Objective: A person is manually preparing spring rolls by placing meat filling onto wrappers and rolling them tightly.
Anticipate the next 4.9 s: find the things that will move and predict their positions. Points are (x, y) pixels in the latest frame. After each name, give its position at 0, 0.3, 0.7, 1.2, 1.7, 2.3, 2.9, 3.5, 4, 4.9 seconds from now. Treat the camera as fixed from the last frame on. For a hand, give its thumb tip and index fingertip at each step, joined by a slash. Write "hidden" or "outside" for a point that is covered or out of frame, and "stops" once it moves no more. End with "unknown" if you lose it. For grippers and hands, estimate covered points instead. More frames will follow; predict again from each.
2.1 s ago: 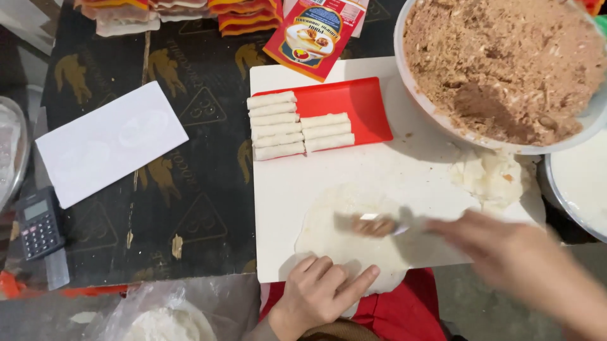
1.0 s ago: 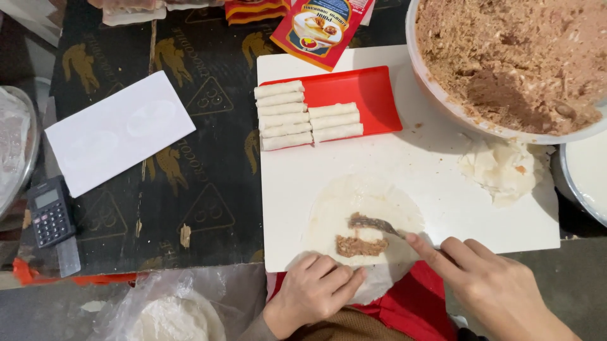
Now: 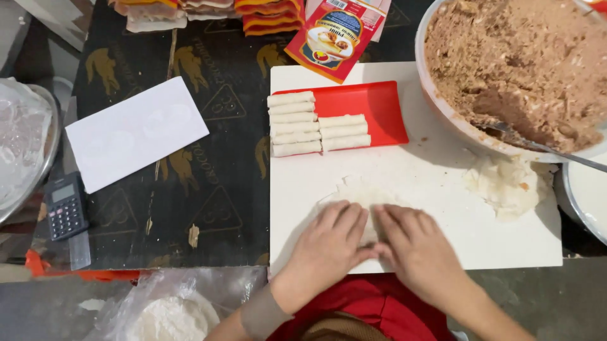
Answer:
spring roll wrapper: (370, 213) (370, 231) (368, 231) (379, 230) (366, 230) (366, 222) (363, 205) (362, 187) (345, 112) (340, 107)
left hand: (382, 258)/(364, 215) (362, 266)/(360, 264) (328, 272)/(317, 267) (362, 264)/(370, 266) (358, 261)/(363, 241) (355, 250)/(350, 241) (349, 221)/(355, 209) (361, 208)/(349, 170) (319, 151)/(307, 117) (189, 292)/(176, 293)
right hand: (376, 250)/(381, 209) (381, 269)/(380, 259) (357, 274)/(345, 254) (427, 279)/(406, 251) (378, 269)/(376, 249) (384, 254)/(379, 235) (390, 226)/(382, 202) (368, 210)/(377, 159) (372, 124)/(366, 110) (379, 199)/(360, 179)

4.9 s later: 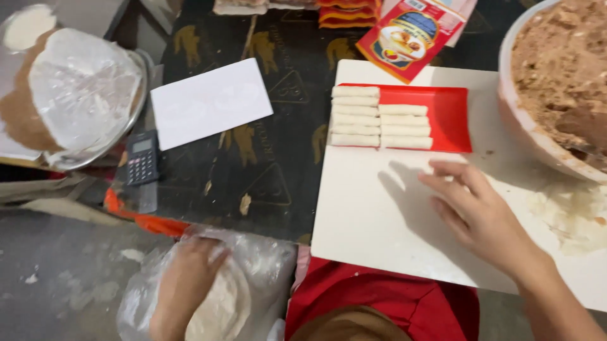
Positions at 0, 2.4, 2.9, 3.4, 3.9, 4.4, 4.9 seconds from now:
stack of round wrappers: hidden (446, 228) (423, 223) (430, 223) (416, 261) (421, 208) (410, 204)
left hand: (232, 256)/(220, 255) (310, 242)/(309, 252) (208, 234)/(195, 231) unknown
right hand: (436, 202)/(421, 178) (431, 264)/(422, 244) (408, 265)/(403, 231) (415, 264)/(399, 235) (444, 287)/(447, 275) (399, 261)/(406, 226) (390, 253)/(390, 254)

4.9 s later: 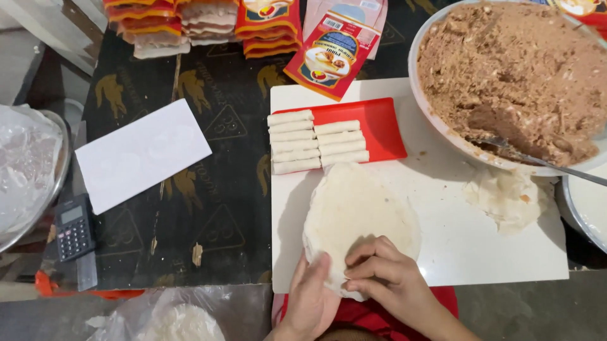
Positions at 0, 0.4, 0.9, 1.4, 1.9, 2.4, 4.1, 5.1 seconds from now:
stack of round wrappers: (360, 227) (363, 238) (262, 223) (232, 212) stops
spring roll wrapper with dark speck: hidden (371, 216) (473, 212) (389, 225) (370, 216) (361, 230) (234, 209) (234, 209)
spring roll wrapper: hidden hidden hidden (366, 245) (352, 246) (368, 271) (402, 248) (372, 244)
left hand: (324, 253)/(339, 221) (343, 262)/(335, 231) (222, 220)/(219, 212) (359, 262)/(345, 235) (328, 256)/(332, 232) (335, 252)/(339, 241) (398, 255)/(406, 240) (344, 267)/(362, 264)
right hand: (350, 282)/(350, 282) (384, 248)/(380, 230) (515, 204)/(521, 192) (356, 262)/(364, 265) (388, 233)/(388, 231) (378, 241)/(394, 228) outside unknown

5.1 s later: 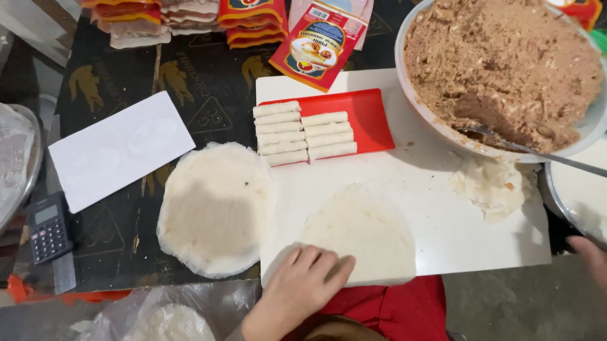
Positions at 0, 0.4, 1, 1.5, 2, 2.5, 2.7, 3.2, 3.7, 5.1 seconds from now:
metal fork: (536, 152) (536, 152) (536, 152) (536, 152) (536, 152) outside (594, 160) (548, 151) (413, 269) (510, 137)
spring roll wrapper: (358, 239) (354, 251) (351, 257) (349, 253) (356, 250) (354, 249) (355, 250) (353, 253) (350, 245) (355, 252)
left hand: (331, 263)/(349, 259) (342, 282)/(349, 284) (360, 273)/(358, 277) (363, 276)/(362, 283) (368, 276)/(371, 279) (362, 268)/(363, 275) (362, 267)/(364, 275) (360, 270)/(362, 279) (355, 267)/(352, 274) (350, 269)/(351, 275)

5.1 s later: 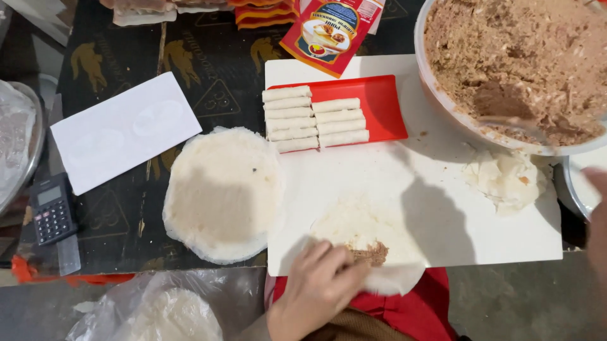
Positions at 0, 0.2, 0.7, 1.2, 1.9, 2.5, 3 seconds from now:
spring roll wrapper: (368, 242) (375, 226) (364, 232) (366, 230) (359, 228) (355, 215) (355, 212)
left hand: (362, 258)/(363, 265) (370, 217)/(354, 207) (351, 266)/(359, 261) (332, 272)/(334, 257) (364, 264)/(358, 254) (355, 242)/(340, 238) (339, 222)/(342, 214)
right hand: (568, 193)/(550, 196) (520, 189)/(505, 162) (382, 272)/(378, 262) (351, 266)/(339, 248) (385, 279)/(372, 256) (381, 246)/(376, 217) (379, 234)/(374, 212)

